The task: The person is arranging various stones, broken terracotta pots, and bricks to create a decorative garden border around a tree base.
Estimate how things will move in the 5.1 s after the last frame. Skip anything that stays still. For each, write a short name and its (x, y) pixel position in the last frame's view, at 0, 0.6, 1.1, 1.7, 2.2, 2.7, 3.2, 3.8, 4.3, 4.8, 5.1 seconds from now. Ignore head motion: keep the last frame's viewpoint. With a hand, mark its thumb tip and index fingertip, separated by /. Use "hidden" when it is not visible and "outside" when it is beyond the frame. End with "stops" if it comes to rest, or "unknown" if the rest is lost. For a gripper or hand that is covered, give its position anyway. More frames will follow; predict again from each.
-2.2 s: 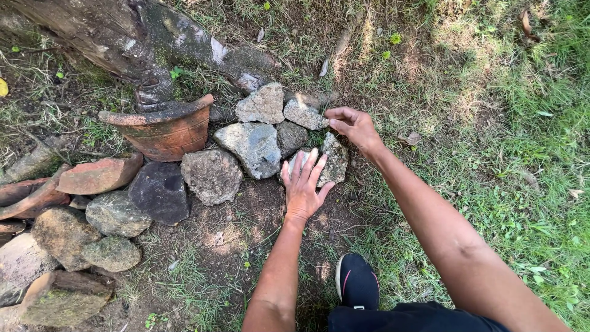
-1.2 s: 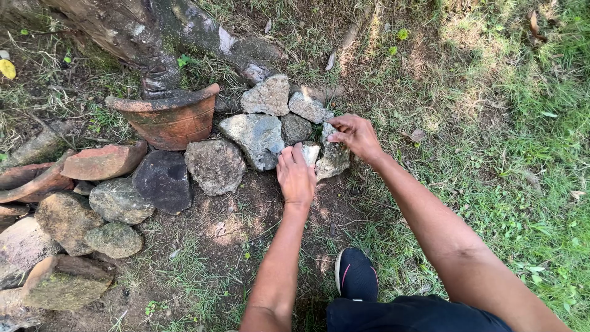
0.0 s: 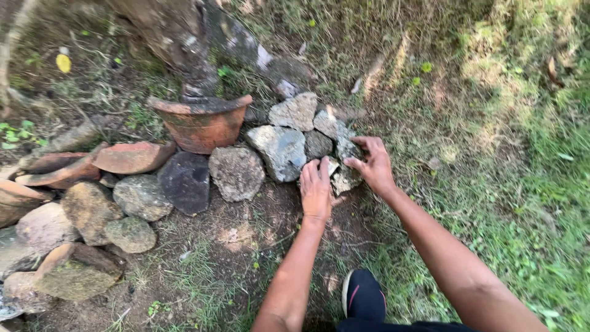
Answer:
small flat whitish stone: (324, 167) (329, 169) (328, 166) (327, 172) (306, 190) stops
left hand: (317, 183)/(323, 156) (321, 179)/(331, 159) (323, 176)/(333, 156) (321, 183)/(330, 165) (277, 184)/(292, 160) (275, 184)/(300, 162) (272, 177)/(286, 151) (273, 176)/(289, 157) (264, 174)/(286, 157) (272, 178)/(275, 127) (279, 175)/(277, 120)
right hand: (343, 163)/(353, 141) (347, 164)/(357, 144) (343, 165)/(355, 141) (342, 166)/(354, 145) (342, 178)/(355, 143) (319, 192)/(341, 152) (320, 186)/(334, 158) (321, 168)/(335, 138) (295, 143)/(302, 118) (293, 185)/(299, 137) (296, 178)/(301, 140)

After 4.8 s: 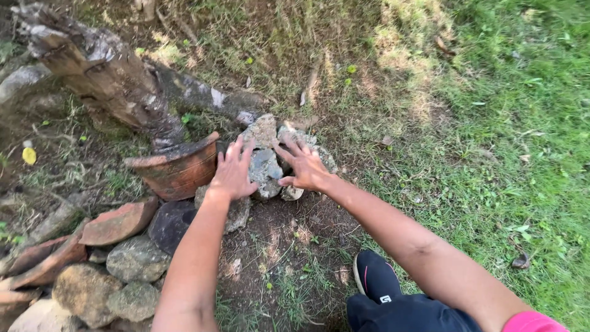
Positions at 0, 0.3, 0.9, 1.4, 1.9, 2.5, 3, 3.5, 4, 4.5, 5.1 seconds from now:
left hand: (257, 187)/(250, 139) (263, 183)/(250, 132) (265, 185)/(253, 136) (266, 187)/(259, 142) (260, 192)/(251, 151) (260, 193)/(249, 153) (235, 209)/(239, 172) (217, 250)/(218, 207) (240, 221)/(212, 207) (221, 217)/(205, 207) (202, 234)/(172, 227)
right hand: (278, 188)/(274, 143) (279, 182)/(276, 145) (280, 182)/(276, 147) (285, 180)/(269, 153) (277, 192)/(259, 168) (282, 195)/(259, 168) (287, 178)/(265, 158) (251, 204)/(227, 198) (235, 206)/(221, 195) (224, 207)/(205, 203) (215, 210)/(177, 215)

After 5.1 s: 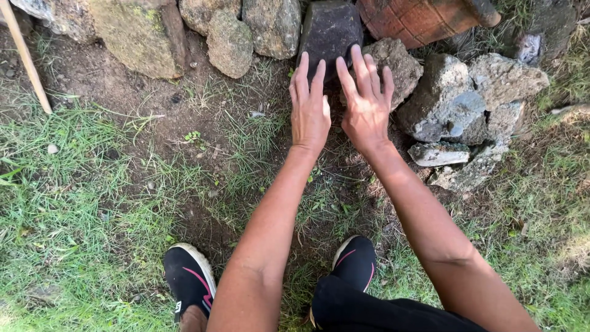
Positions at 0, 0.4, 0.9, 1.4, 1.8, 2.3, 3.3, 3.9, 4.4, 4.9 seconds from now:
dark purple-black flat stone: (331, 35) (331, 35) (331, 35) (331, 35) (331, 35) (325, 41) (327, 43) (343, 48) stops
left hand: (325, 98)/(322, 60) (318, 100)/(315, 65) (315, 103)/(316, 65) (317, 101)/(315, 66) (309, 89)/(288, 56) (305, 82)/(291, 67) (300, 83)/(298, 69) (334, 107)/(320, 95) (363, 109)/(337, 99) (363, 109)/(341, 95)
right hand: (357, 97)/(342, 59) (339, 101)/(336, 56) (341, 98)/(331, 59) (340, 97)/(330, 58) (339, 84)/(341, 48) (326, 61)/outside (323, 62)/(345, 2) (371, 88)/(407, 46) (374, 87)/(409, 47) (377, 88)/(413, 53)

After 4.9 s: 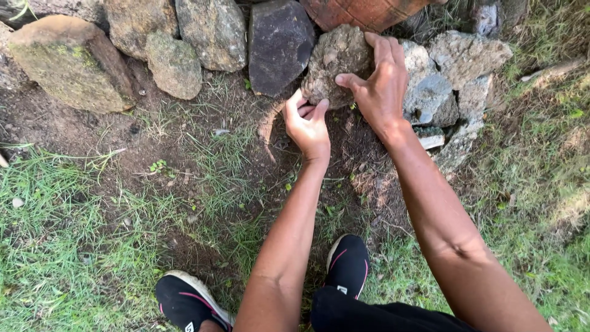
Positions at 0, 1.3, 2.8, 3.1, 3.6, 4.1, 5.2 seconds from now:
rough round grey-brown stone: (339, 66) (363, 57) stops
large blue-grey stone: (421, 83) (431, 71) (422, 73) stops
small oval greenish stone: (174, 65) (174, 65) (174, 65) (205, 58) (207, 57) (220, 66) (222, 61)
left hand: (328, 101)/(303, 90) (411, 113)/(391, 90) (237, 82)/(173, 38) (235, 77)/(174, 37) (235, 78)/(178, 39) (248, 80)/(191, 51) (253, 76)/(190, 50)
right hand: (337, 78)/(367, 36) (413, 67)/(452, 29) (327, 83)/(324, 55) (329, 81)/(325, 56) (328, 81)/(326, 62) (332, 81)/(329, 57) (335, 79)/(331, 60)

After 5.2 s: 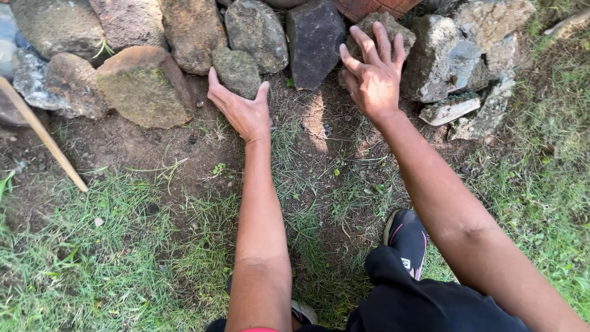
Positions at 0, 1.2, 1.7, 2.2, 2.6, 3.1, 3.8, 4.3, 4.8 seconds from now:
small oval greenish stone: (237, 73) (243, 67) (243, 67) (243, 67) (229, 66) (220, 69) (206, 67) (206, 67) (211, 58)
left hand: (268, 82)/(208, 68) (194, 11)/outside (165, 99)/(138, 38) (170, 96)/(136, 41) (162, 95)/(130, 35) (156, 86)/(137, 32) (144, 78)/(136, 20) (156, 90)/(133, 30) (160, 100)/(141, 42)
right hand: (348, 73)/(342, 55) (349, 75)/(346, 56) (343, 71)/(343, 52) (227, 80)/(207, 29) (226, 86)/(207, 44) (230, 80)/(195, 50) (240, 149)/(236, 147) (219, 135)/(199, 115) (219, 84)/(214, 25)

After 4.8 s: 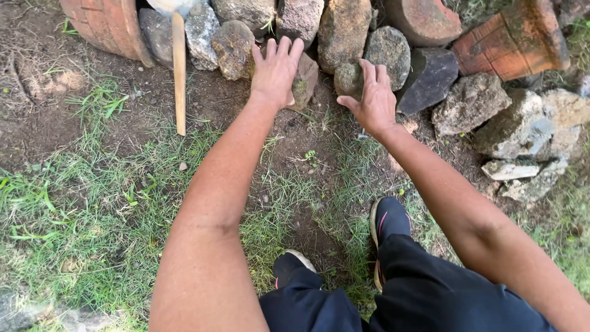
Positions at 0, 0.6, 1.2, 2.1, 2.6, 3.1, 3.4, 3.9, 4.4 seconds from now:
small oval greenish stone: (350, 81) (346, 89) (340, 85) (328, 85) (324, 86) (326, 84) (324, 82) (326, 80) (339, 90)
left hand: (282, 96)/(295, 49) (287, 89)/(296, 37) (292, 92)/(295, 34) (257, 81)/(253, 19) (252, 92)/(219, 36) (242, 95)/(221, 37) (242, 98)/(223, 41) (278, 100)/(292, 46) (269, 91)/(304, 48)
right hand: (340, 102)/(364, 59) (336, 105)/(354, 71) (324, 99)/(353, 68) (316, 105)/(342, 64) (315, 107)/(338, 68) (315, 103)/(332, 64) (314, 101)/(330, 63) (315, 100)/(331, 61) (325, 107)/(348, 70)

